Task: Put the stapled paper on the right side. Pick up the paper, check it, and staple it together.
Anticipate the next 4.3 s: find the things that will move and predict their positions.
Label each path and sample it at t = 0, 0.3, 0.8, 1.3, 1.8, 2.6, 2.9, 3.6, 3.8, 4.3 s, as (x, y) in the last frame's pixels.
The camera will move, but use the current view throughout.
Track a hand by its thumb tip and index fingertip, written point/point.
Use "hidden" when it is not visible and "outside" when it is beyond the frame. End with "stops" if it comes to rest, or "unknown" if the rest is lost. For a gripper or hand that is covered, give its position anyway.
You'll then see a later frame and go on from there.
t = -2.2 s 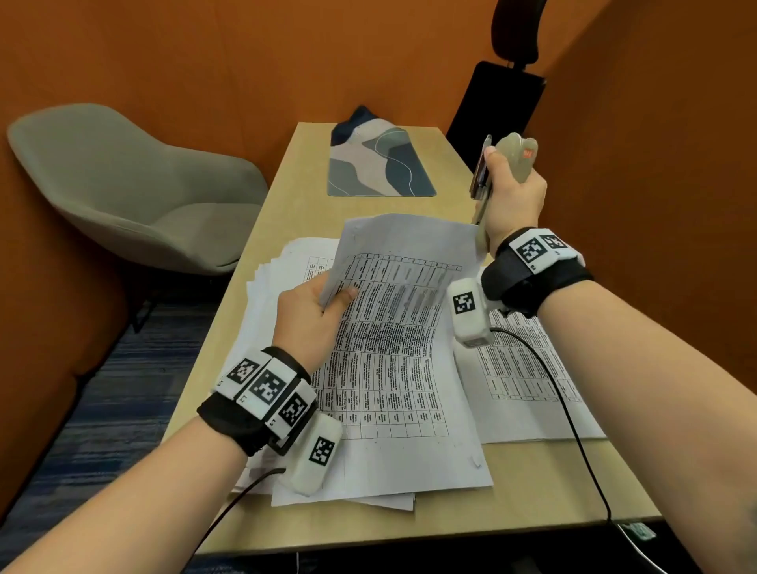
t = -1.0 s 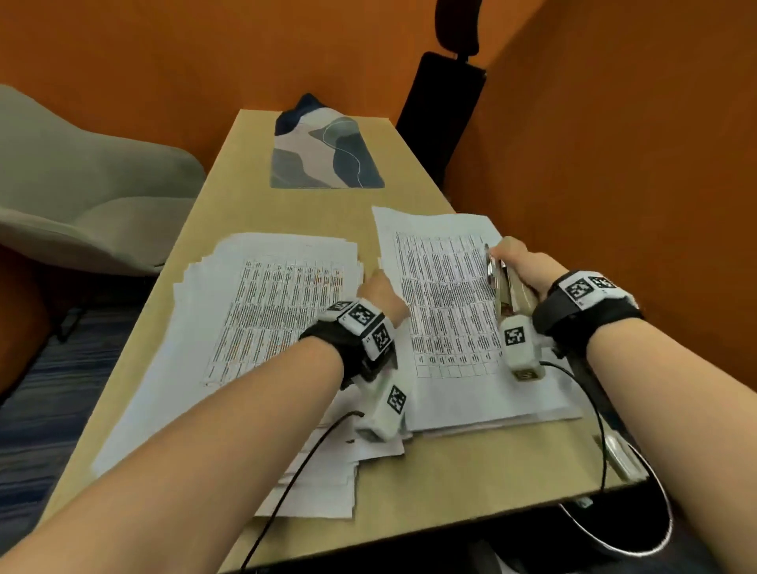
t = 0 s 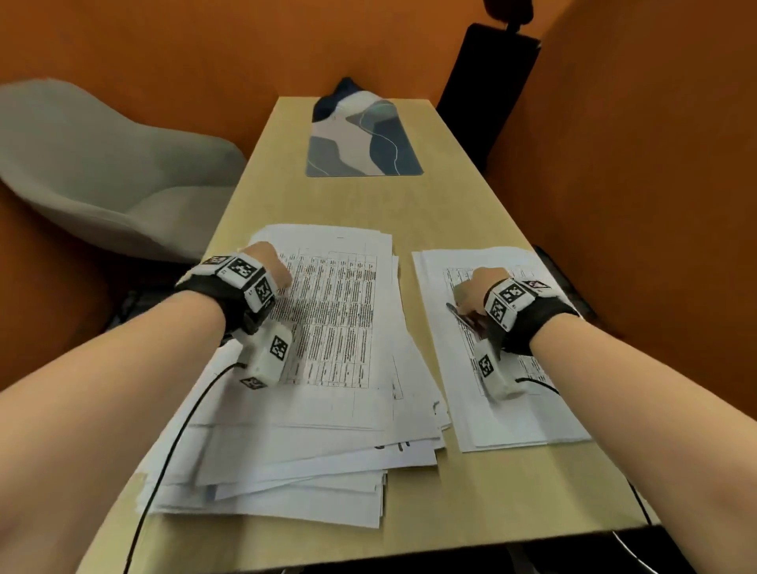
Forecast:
beige stapler: (467, 310) (480, 309) (502, 307) hidden hidden hidden (473, 311) (358, 326) (348, 331) (336, 341)
set of printed sheets: (325, 322) (317, 320) (314, 317) (311, 298) (313, 316) (377, 388) (400, 398) (384, 448) (374, 460) (375, 487)
left hand: (287, 283)/(280, 279) (282, 302)/(249, 290) (266, 290)/(243, 275) (292, 212)/(242, 142) (278, 202)/(274, 200) (280, 271)/(277, 285) (300, 303)/(299, 305) (312, 330)/(320, 331) (309, 337)/(315, 339) (311, 357)/(319, 356)
right hand: (463, 305)/(468, 301) (393, 278)/(419, 282) (368, 270)/(384, 263) (375, 234)/(365, 220) (372, 237)/(363, 233) (445, 283)/(463, 286) (480, 308)/(489, 309) (329, 355)/(363, 338) (317, 360)/(347, 343) (304, 368)/(342, 344)

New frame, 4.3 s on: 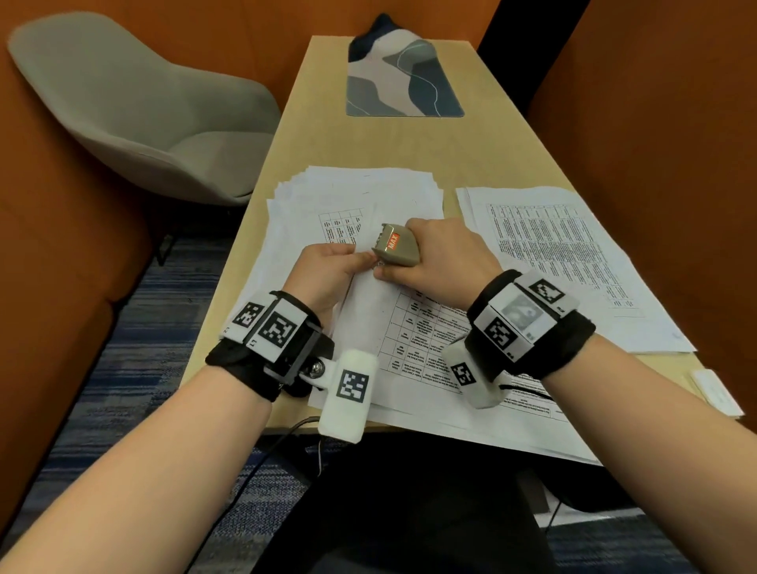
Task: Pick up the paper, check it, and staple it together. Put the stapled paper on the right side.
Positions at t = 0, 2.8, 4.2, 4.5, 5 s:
beige stapler: (399, 246) (695, 252) (597, 241) stops
set of printed sheets: (450, 343) (452, 334) (467, 336) (466, 334) (455, 219)
left hand: (376, 259)/(384, 258) (354, 295)/(346, 247) (380, 266)/(386, 234) (382, 259)/(387, 225) (325, 170)/(282, 125)
right hand: (372, 266)/(405, 248) (688, 259)/(709, 236) (423, 222)/(428, 208) (403, 228)/(410, 209) (481, 138)/(489, 137)

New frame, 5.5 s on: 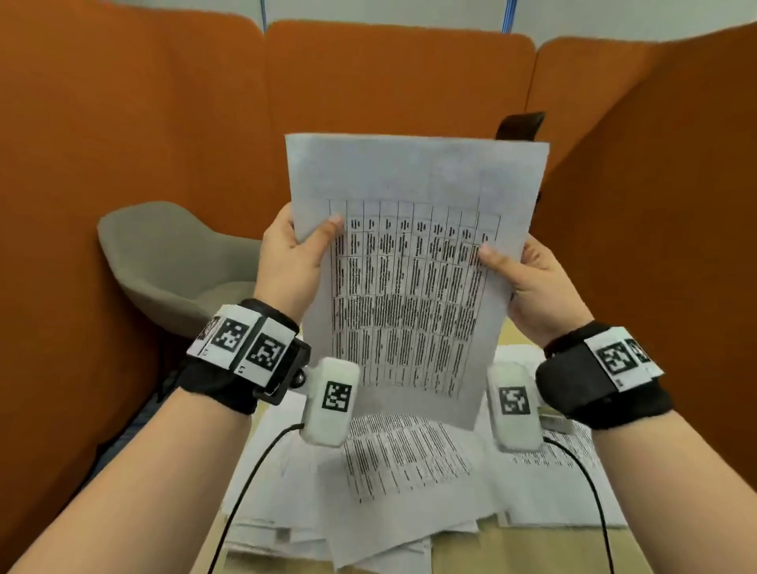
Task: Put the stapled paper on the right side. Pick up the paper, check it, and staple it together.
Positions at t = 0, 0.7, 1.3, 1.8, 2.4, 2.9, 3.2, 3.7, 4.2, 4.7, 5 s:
beige stapler: (556, 423) (556, 423) (523, 409) (510, 404) (494, 312) (475, 303) (490, 308) (504, 305) (534, 337) (572, 361) (593, 391)
set of printed sheets: (408, 284) (394, 323) (400, 436) (401, 443) (414, 445) (411, 442) (413, 439) (409, 439) (413, 431) (507, 381) (544, 408)
left hand: (337, 215)/(331, 198) (354, 263)/(355, 255) (362, 349)/(356, 348) (359, 361)/(356, 360) (372, 371)/(374, 387) (372, 372)/(370, 396) (369, 370)/(371, 389) (371, 369)/(365, 388) (361, 349)/(364, 356) (451, 360)/(438, 342) (484, 400)/(476, 394)
right hand: (481, 250)/(466, 217) (470, 255)/(466, 220) (475, 330)/(467, 319) (520, 413)/(524, 401) (472, 293)/(486, 286) (457, 287)/(468, 279) (476, 282)/(486, 283) (488, 277)/(483, 288) (530, 293)/(513, 312) (541, 323)/(549, 344) (565, 365)/(581, 373)

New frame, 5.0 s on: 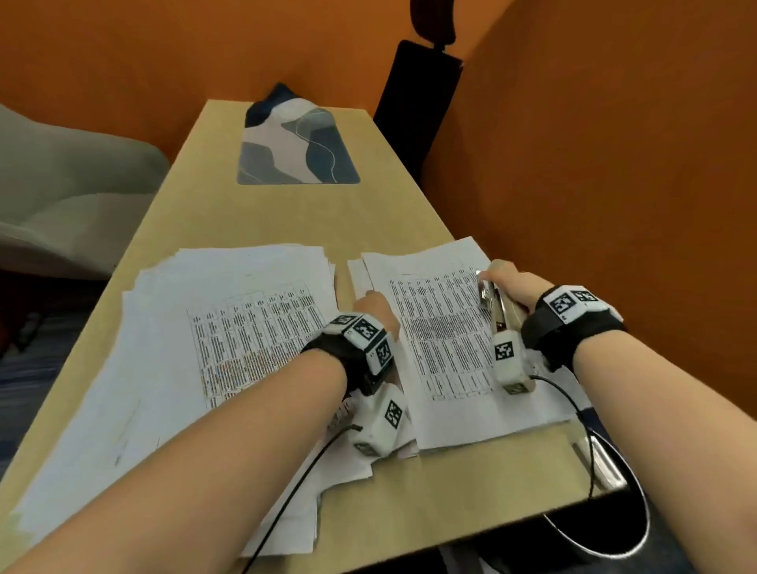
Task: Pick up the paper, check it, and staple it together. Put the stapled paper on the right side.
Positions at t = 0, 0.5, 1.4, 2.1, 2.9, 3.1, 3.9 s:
beige stapler: (500, 298) (485, 308) hidden hidden (407, 318) (403, 319) (219, 373)
set of printed sheets: (447, 337) (447, 342) (431, 341) stops
set of printed sheets: (263, 355) (263, 355) (285, 378) (296, 382) (356, 413) (361, 416) (332, 445)
left hand: (389, 323)/(381, 317) (400, 319)/(397, 317) (245, 308)/(224, 302) (224, 276)/(218, 273) (243, 340)/(242, 349) (245, 342)/(252, 347) (229, 352)/(226, 377)
right hand: (475, 276)/(490, 282) (464, 284)/(493, 293) (369, 310)/(392, 294) (306, 290)/(315, 273) (409, 315)/(428, 308) (414, 313)/(422, 307) (243, 379)/(268, 354)

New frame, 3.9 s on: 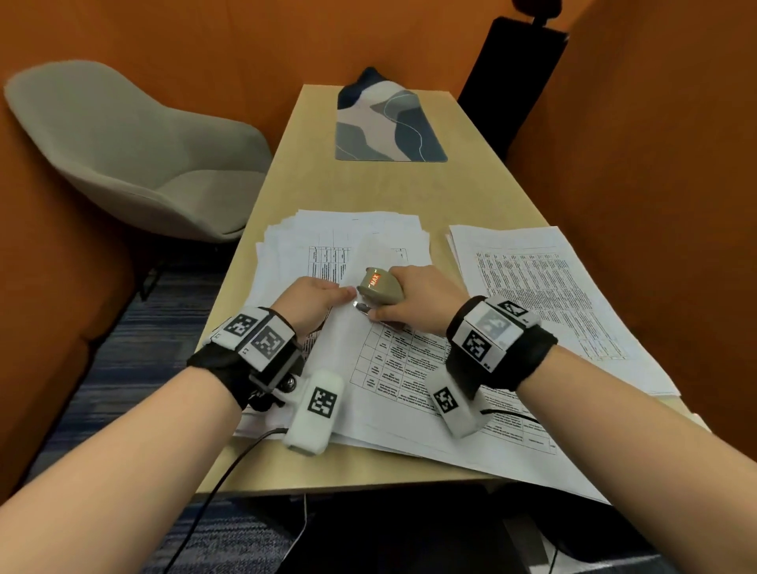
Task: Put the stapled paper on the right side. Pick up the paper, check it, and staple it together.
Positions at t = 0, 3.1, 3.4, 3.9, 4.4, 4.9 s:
beige stapler: (381, 288) hidden (531, 282) (573, 277) stops
set of printed sheets: (438, 379) hidden (459, 374) (455, 380) (462, 381) (435, 270)

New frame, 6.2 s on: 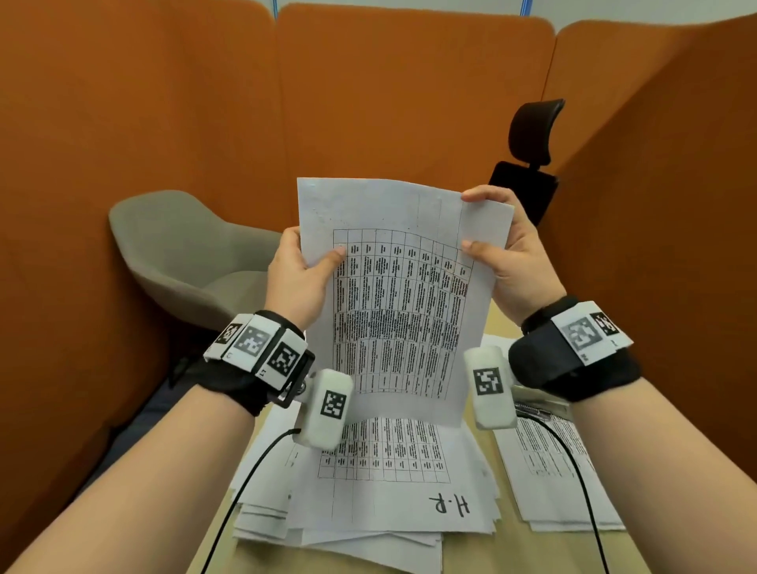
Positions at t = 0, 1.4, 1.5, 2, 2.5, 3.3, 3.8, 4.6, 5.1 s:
beige stapler: (542, 402) (532, 280) (515, 288) (523, 295) (554, 285) (617, 384) (599, 407) (564, 397) (541, 391)
set of printed sheets: (396, 305) (425, 432) (426, 433) (427, 438) (434, 437) (547, 400) (550, 411) stops
printed sheets marked H.R: (388, 456) (388, 456) (388, 456) (388, 456) (388, 456) (388, 456) (388, 456) (388, 456) (409, 360)
left hand: (342, 245)/(323, 230) (378, 352)/(373, 346) (380, 355)/(378, 349) (386, 357)/(388, 349) (384, 353)/(387, 348) (486, 392)/(487, 380) (511, 416)/(513, 421) (380, 347)/(375, 338) (384, 356)/(388, 332)
right hand: (458, 244)/(464, 205) (516, 268)/(534, 258) (497, 281)/(516, 267) (513, 270)/(520, 274) (547, 248)/(544, 259) (581, 349)/(598, 376) (576, 377)/(605, 391) (492, 383)/(507, 385) (424, 388)/(441, 364)

